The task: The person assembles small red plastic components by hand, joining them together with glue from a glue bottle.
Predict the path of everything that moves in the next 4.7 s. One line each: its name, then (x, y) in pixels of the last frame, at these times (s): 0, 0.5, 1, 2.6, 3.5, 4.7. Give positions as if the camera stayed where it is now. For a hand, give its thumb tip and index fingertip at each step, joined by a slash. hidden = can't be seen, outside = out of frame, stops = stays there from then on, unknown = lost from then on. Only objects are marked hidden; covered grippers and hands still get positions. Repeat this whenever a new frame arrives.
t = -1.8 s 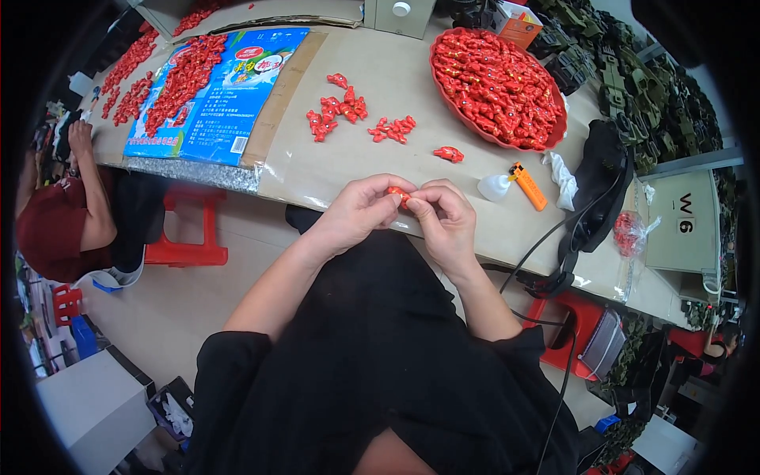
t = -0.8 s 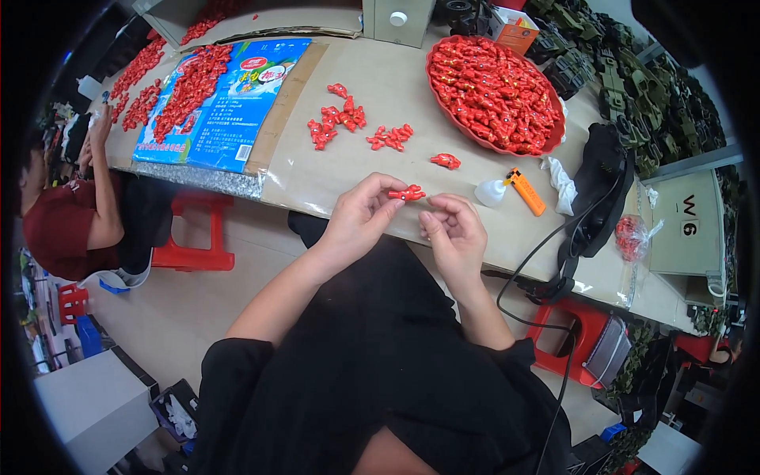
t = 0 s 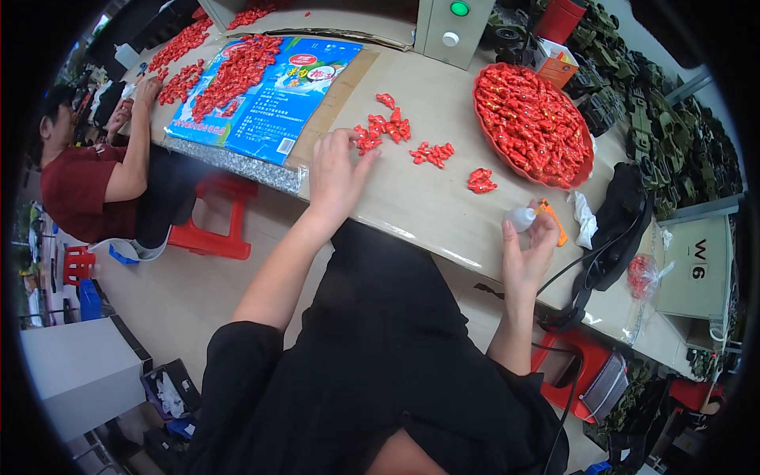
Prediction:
white glue bottle with yellow nozzle: (520, 218) (507, 222) (473, 202) (477, 203) hidden (474, 196)
red plastic figurine body: (367, 145) (405, 189) (424, 196) (418, 191) (416, 190) (411, 194)
left hand: (374, 155)/(361, 137) (406, 197)/(410, 180) (426, 206)/(435, 186) (425, 205)/(420, 185) (425, 204)/(419, 184) (405, 183)/(424, 189)
right hand: (512, 223)/(539, 213) (513, 221)/(514, 198) (487, 207)/(482, 187) (475, 208)/(487, 198) unknown

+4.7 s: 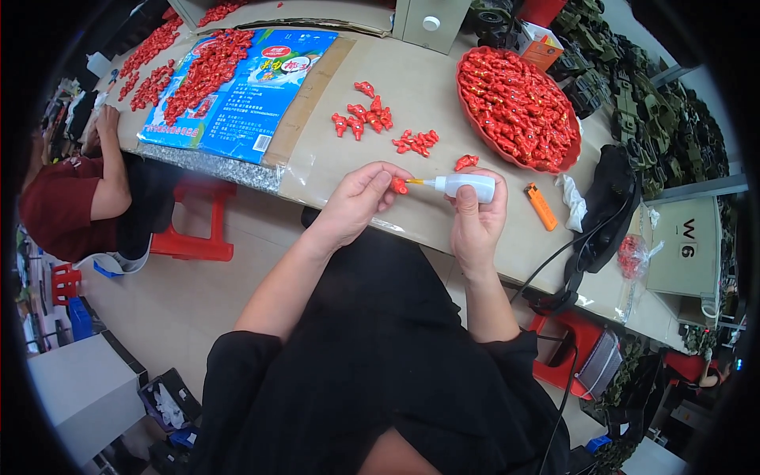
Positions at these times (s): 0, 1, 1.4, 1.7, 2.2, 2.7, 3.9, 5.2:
white glue bottle with yellow nozzle: (467, 186) (468, 191) (466, 192) (461, 194) (517, 194) stops
red plastic figurine body: (398, 185) (400, 186) (402, 186) (400, 184) (396, 181) (396, 179) (417, 194) (431, 212)
small red plastic part: hidden hidden hidden hidden hidden hidden (453, 192) (443, 215)
right hand: (468, 187)/(473, 173) (465, 191)/(473, 182) (462, 195)/(470, 183) (454, 196)/(468, 186) (509, 197)/(529, 187) (472, 199)/(481, 190) (466, 194)/(459, 190) (448, 218)/(449, 219)

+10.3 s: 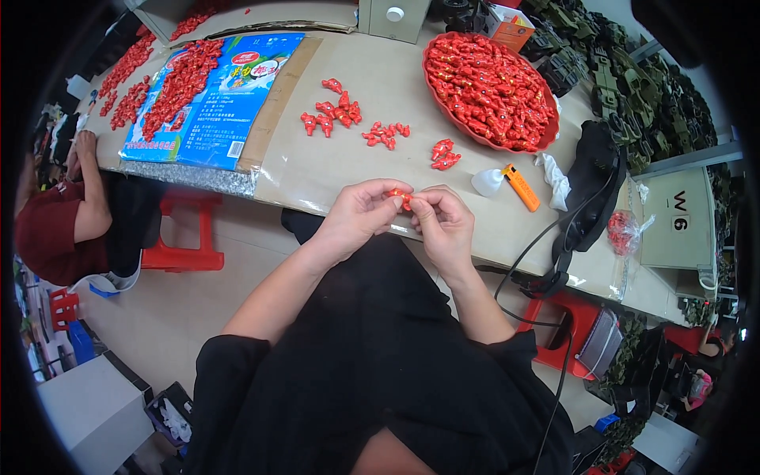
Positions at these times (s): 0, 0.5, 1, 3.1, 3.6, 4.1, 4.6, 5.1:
left hand: (402, 202)/(412, 195) (403, 206)/(413, 197) (404, 208)/(413, 197) (398, 205)/(411, 199) (398, 204)/(412, 196) (403, 208)/(413, 197) (406, 204)/(415, 196) (392, 197)/(402, 173)

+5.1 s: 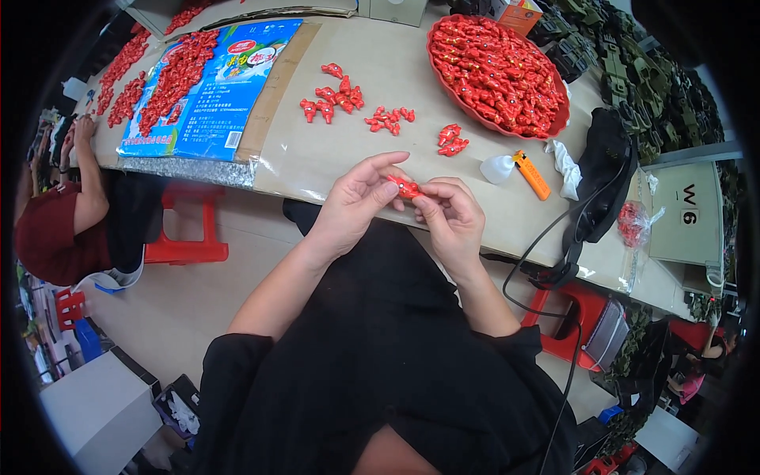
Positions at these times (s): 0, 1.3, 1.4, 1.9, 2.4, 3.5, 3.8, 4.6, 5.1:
white glue bottle with yellow nozzle: (498, 169) (498, 169) (498, 169) (498, 169) (498, 169) (472, 168) (491, 163) (461, 177) (456, 177)
red plastic figurine body: (404, 188) (419, 188) (420, 189) (422, 185) (458, 149) (449, 145) stops
small red plastic part: (416, 194) (429, 191) (430, 192) (434, 186) (467, 149) stops
red plastic figurine body: (309, 109) (309, 109) (309, 109) (309, 109) (309, 109) (376, 163) (393, 160) (388, 164) (389, 165)
left hand: (397, 185)/(407, 159) (402, 177)/(416, 186) (403, 178)/(416, 186) (407, 180)/(418, 178) (451, 159)/(455, 150) (387, 176)/(378, 155) (404, 174)/(391, 155) (400, 175)/(388, 160) (400, 177)/(388, 161)
right hand: (421, 200)/(422, 191) (435, 185)/(429, 188) (434, 186)/(429, 188) (444, 192)/(444, 182) (499, 194)/(508, 186) (478, 171)/(475, 141) (499, 169)/(498, 150) (457, 181)/(467, 163) (451, 182)/(462, 164)

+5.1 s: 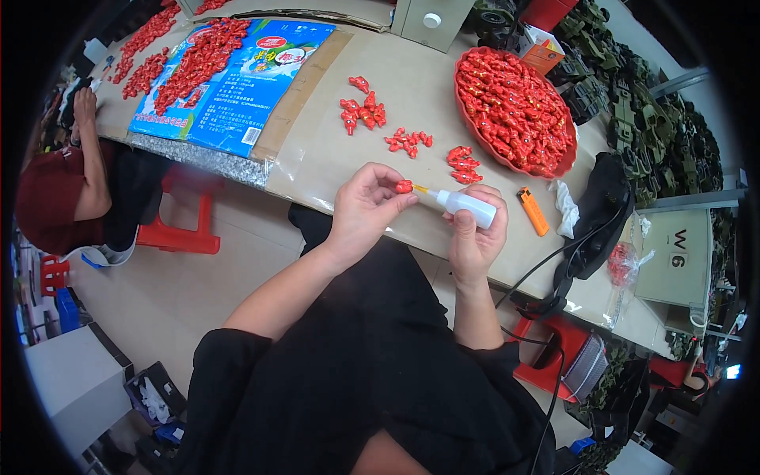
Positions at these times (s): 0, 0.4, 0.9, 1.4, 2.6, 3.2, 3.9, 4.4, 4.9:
white glue bottle with yellow nozzle: (468, 208) (467, 208) (470, 209) (480, 197) (464, 200) (466, 203) (460, 205) (505, 202) (504, 207)
left hand: (412, 199)/(403, 183) (413, 199)/(402, 183) (411, 197)/(402, 180) (392, 177)/(407, 176) unknown
right hand: (462, 212)/(474, 195) (460, 213)/(473, 195) (467, 210)/(476, 195) (490, 197)/(482, 182) (461, 201)/(466, 188) (462, 204)/(469, 189) (455, 205)/(466, 192) (495, 203)/(515, 192) (497, 215)/(519, 207)

